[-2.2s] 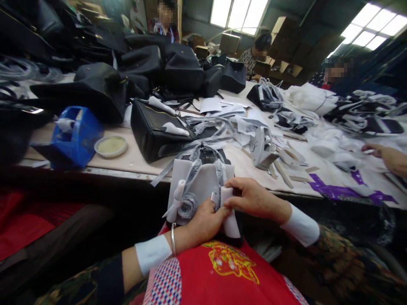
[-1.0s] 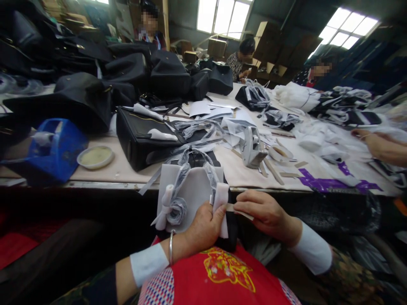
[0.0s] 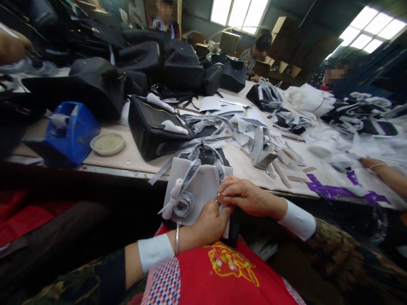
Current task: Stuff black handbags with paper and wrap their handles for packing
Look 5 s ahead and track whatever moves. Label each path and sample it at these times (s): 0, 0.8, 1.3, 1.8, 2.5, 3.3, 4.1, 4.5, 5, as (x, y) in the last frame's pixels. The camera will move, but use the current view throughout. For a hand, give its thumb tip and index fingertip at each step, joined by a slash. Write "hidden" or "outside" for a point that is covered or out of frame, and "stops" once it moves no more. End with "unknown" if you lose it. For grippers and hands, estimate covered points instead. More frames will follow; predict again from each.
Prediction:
white foam handle wrap: (226, 210) (226, 209) (227, 209) (229, 209) (231, 208) stops
left hand: (232, 205)/(235, 201) (231, 204)/(234, 209) (230, 205)/(231, 208) (225, 207)/(226, 217) (230, 205)/(231, 212) (233, 204)/(230, 206) (228, 205)/(228, 211) stops
right hand: (221, 201)/(221, 209) (224, 198)/(214, 198) unknown

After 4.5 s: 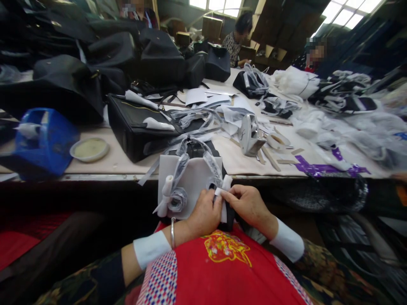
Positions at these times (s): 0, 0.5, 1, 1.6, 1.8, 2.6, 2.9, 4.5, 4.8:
black handbag with flap: (193, 186) (193, 187) (194, 186) (195, 186) (195, 186) (192, 189) (194, 188) (230, 193) (199, 191)
white foam handle wrap: (224, 194) (223, 195) (221, 197) (222, 197) (222, 197) (213, 198) (222, 201) (190, 173) hidden
left hand: (219, 196)/(220, 202) (219, 196)/(219, 203) (222, 199)/(227, 199) (223, 200)/(230, 202) (232, 202)/(230, 206) (225, 210)/(226, 208) (221, 221)/(222, 206) (209, 171)/(206, 170) unknown
right hand: (222, 192)/(227, 202) (225, 195)/(227, 200) (225, 197)/(225, 200) (224, 195)/(220, 198) (231, 182)/(226, 186) (210, 188)/(218, 195) (233, 174)/(229, 178) (232, 178)/(221, 155) (192, 204)/(183, 186)

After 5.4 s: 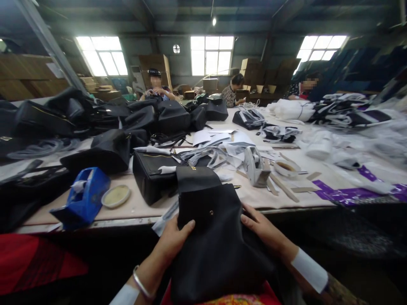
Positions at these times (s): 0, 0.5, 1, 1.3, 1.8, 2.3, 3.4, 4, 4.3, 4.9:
black handbag with flap: (215, 237) (230, 232) (224, 231) (222, 228) (221, 228) (225, 228) (228, 219) (230, 217) (230, 218) (221, 204)
white tissue paper sheet: (224, 173) (224, 173) (224, 173) (224, 173) (224, 173) (224, 173) (224, 173) (224, 173) (224, 173) (235, 171)
left hand: (194, 220)/(192, 211) (208, 209)/(203, 197) (243, 191)/(238, 192) (237, 187)/(232, 188) (248, 195)/(247, 191) (255, 195)/(249, 198) (215, 212)/(219, 196) (220, 210)/(220, 193) (221, 211)/(220, 193) (216, 213)/(219, 193)
right hand: (245, 212)/(239, 200) (269, 262)/(254, 245) (263, 280)/(272, 282) (262, 251)/(262, 261) (248, 246)/(245, 250) (262, 259)/(259, 265) (222, 218)/(220, 199) (277, 197)/(270, 194) (249, 182)/(245, 181) (235, 166)/(233, 161)

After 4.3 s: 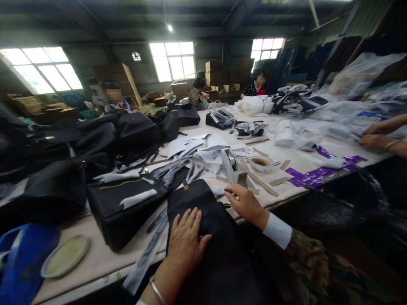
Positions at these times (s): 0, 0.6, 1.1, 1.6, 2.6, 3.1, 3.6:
black handbag with flap: (210, 252) (198, 236) (173, 285) (173, 285) (202, 286) (202, 277) (201, 277)
white tissue paper sheet: (216, 187) (215, 182) (195, 194) (194, 208) (205, 225) (198, 223) (200, 237)
left hand: (205, 234)/(201, 212) (200, 237)/(200, 213) (183, 208)/(186, 200) (164, 208)/(166, 199) (216, 249)/(210, 221) (212, 248)/(204, 218) (193, 221)/(191, 208)
right hand: (228, 193)/(224, 192) (212, 175)/(209, 170) (191, 230)/(191, 229) (222, 195)/(225, 175) (218, 200)/(219, 190) (193, 229)/(188, 213) (194, 229)/(193, 209)

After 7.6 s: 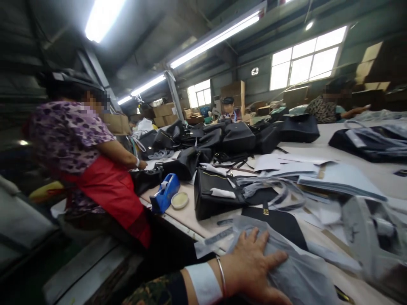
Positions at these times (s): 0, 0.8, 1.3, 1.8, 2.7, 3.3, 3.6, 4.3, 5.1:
black handbag with flap: (280, 267) outside outside outside outside outside outside outside outside
white tissue paper sheet: (283, 263) (281, 268) (278, 270) (278, 273) (277, 270) (274, 266) (275, 267) (280, 275) (251, 275)
white foam stick: hidden hidden (246, 239) (266, 232) (277, 244) (272, 242) (271, 242) hidden hidden
left hand: outside/(289, 255) (281, 285)/(285, 248) (286, 298)/(285, 251) (280, 284)/(272, 247) (286, 281)/(271, 240) (284, 282)/(272, 240) (283, 281)/(271, 240) (278, 280)/(269, 244) (230, 270)/(228, 252)

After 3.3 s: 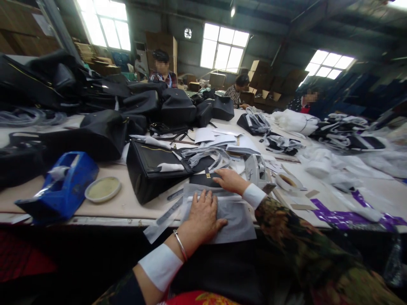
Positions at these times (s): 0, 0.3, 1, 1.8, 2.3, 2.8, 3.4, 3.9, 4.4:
black handbag with flap: (219, 248) (218, 248) (221, 252) (219, 254) (221, 260) (224, 264) (234, 266) (240, 273) (239, 272)
white tissue paper sheet: (221, 214) (222, 215) (226, 219) (207, 230) (208, 228) (209, 237) (214, 224) stops
left hand: (228, 221)/(218, 197) (227, 221)/(217, 197) (226, 222)/(217, 201) (190, 237)/(185, 223) (202, 233)/(192, 230) (205, 242)/(202, 233) (216, 241)/(214, 233) (219, 244)/(219, 231) (219, 244)/(218, 230)
right hand: (214, 180)/(214, 176) (205, 183)/(212, 175) (216, 187)/(214, 187) (218, 229)/(216, 217) (227, 222)/(221, 221) (226, 233)/(218, 225) (236, 223)/(233, 223) (241, 231)/(238, 231) (238, 231)/(234, 230)

